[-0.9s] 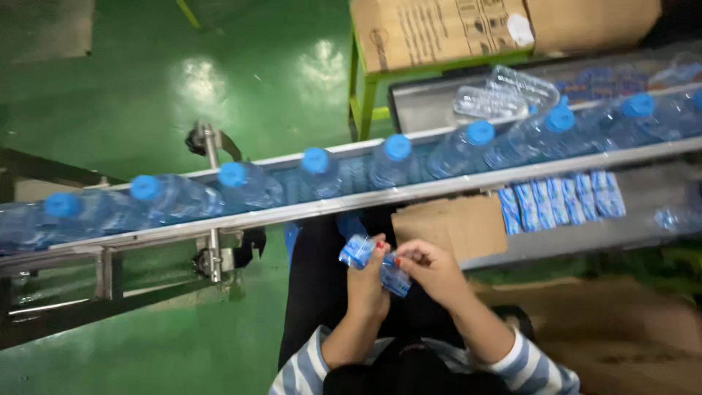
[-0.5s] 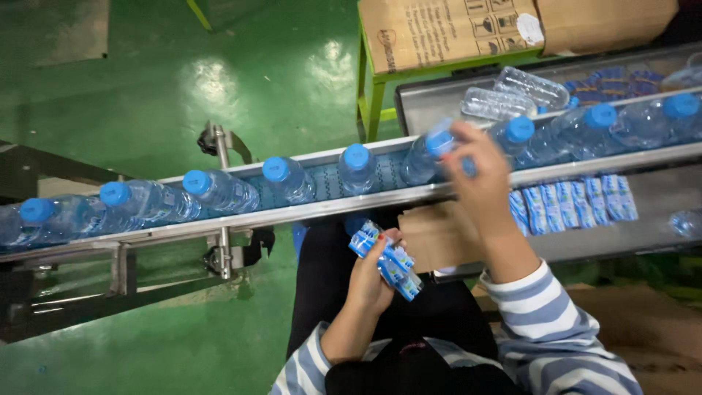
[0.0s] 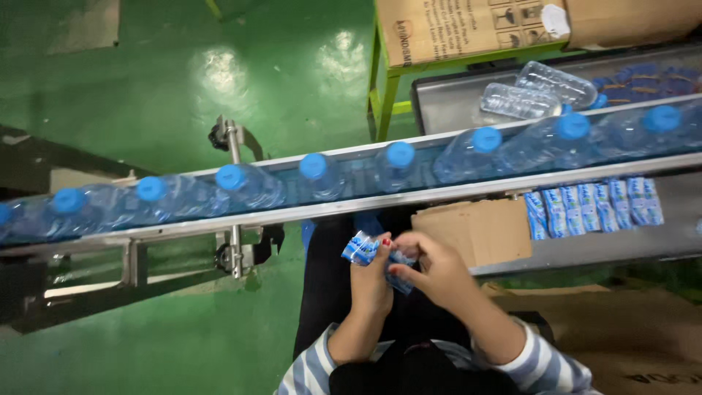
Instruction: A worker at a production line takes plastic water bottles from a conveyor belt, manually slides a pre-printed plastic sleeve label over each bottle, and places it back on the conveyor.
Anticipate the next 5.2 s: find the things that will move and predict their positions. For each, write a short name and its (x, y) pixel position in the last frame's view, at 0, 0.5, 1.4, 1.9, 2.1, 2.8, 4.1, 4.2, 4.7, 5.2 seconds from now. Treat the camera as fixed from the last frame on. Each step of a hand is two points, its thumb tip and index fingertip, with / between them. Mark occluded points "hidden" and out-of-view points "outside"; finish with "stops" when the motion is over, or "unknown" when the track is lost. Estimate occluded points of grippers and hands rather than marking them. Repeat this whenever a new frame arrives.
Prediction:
bunch of blue sleeve labels: (376, 260) (402, 263) (417, 264) (409, 263) (409, 259) (435, 265) (408, 266) (402, 264) (358, 257) (386, 267)
single blue sleeve label: (399, 257) (515, 127) hidden hidden hidden hidden hidden hidden hidden hidden
left hand: (388, 240)/(385, 234) (400, 238)/(411, 233) (419, 237)/(432, 235) (416, 236)/(420, 236) (421, 233)/(421, 235) (438, 239)/(446, 235) (412, 239)/(417, 240) (405, 237)/(413, 236) (365, 235)/(365, 231) (383, 244)/(396, 238)
right hand: (382, 270)/(392, 242) (515, 136)/(522, 151) (602, 166)/(593, 183) (470, 175)/(544, 123) (434, 248)/(451, 228) (517, 156)/(584, 110) (392, 174)/(421, 120) (378, 182)/(410, 125) (365, 259)/(376, 224) (486, 145)/(488, 150)

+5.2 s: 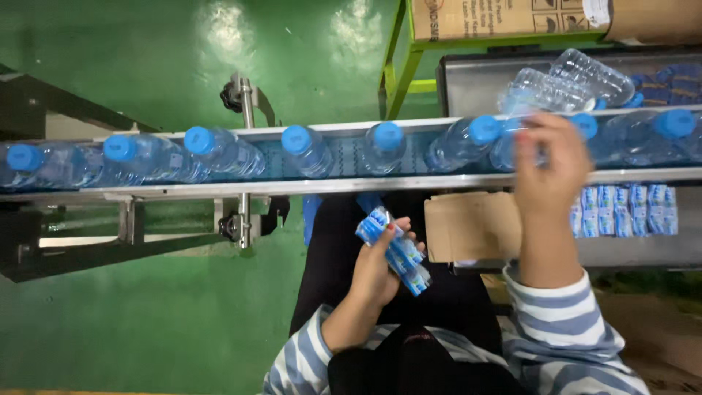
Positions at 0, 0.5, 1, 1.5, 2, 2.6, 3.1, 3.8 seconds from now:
bunch of blue sleeve labels: (394, 250) (382, 246) (418, 251) (391, 243) (400, 247) (403, 245) (398, 246) (414, 248)
single blue sleeve label: hidden hidden (476, 214) (454, 144) hidden hidden hidden hidden
single blue sleeve label: hidden hidden hidden hidden (426, 253) (487, 138) hidden hidden
single blue sleeve label: hidden hidden hidden hidden hidden hidden (421, 249) (518, 128)
left hand: (393, 227)/(407, 222) (389, 223)/(391, 217) (431, 227)/(427, 232) (400, 220)/(397, 223) (420, 232)/(414, 235) (404, 221)/(418, 214) (418, 227)/(416, 221) (413, 222)/(427, 217)
right hand: (524, 133)/(522, 139) (403, 233)/(427, 196) (497, 219)/(493, 225) (441, 157)/(482, 120) (426, 256)/(425, 252) (477, 154)/(530, 123) (422, 248)/(427, 238) (508, 144)/(571, 110)

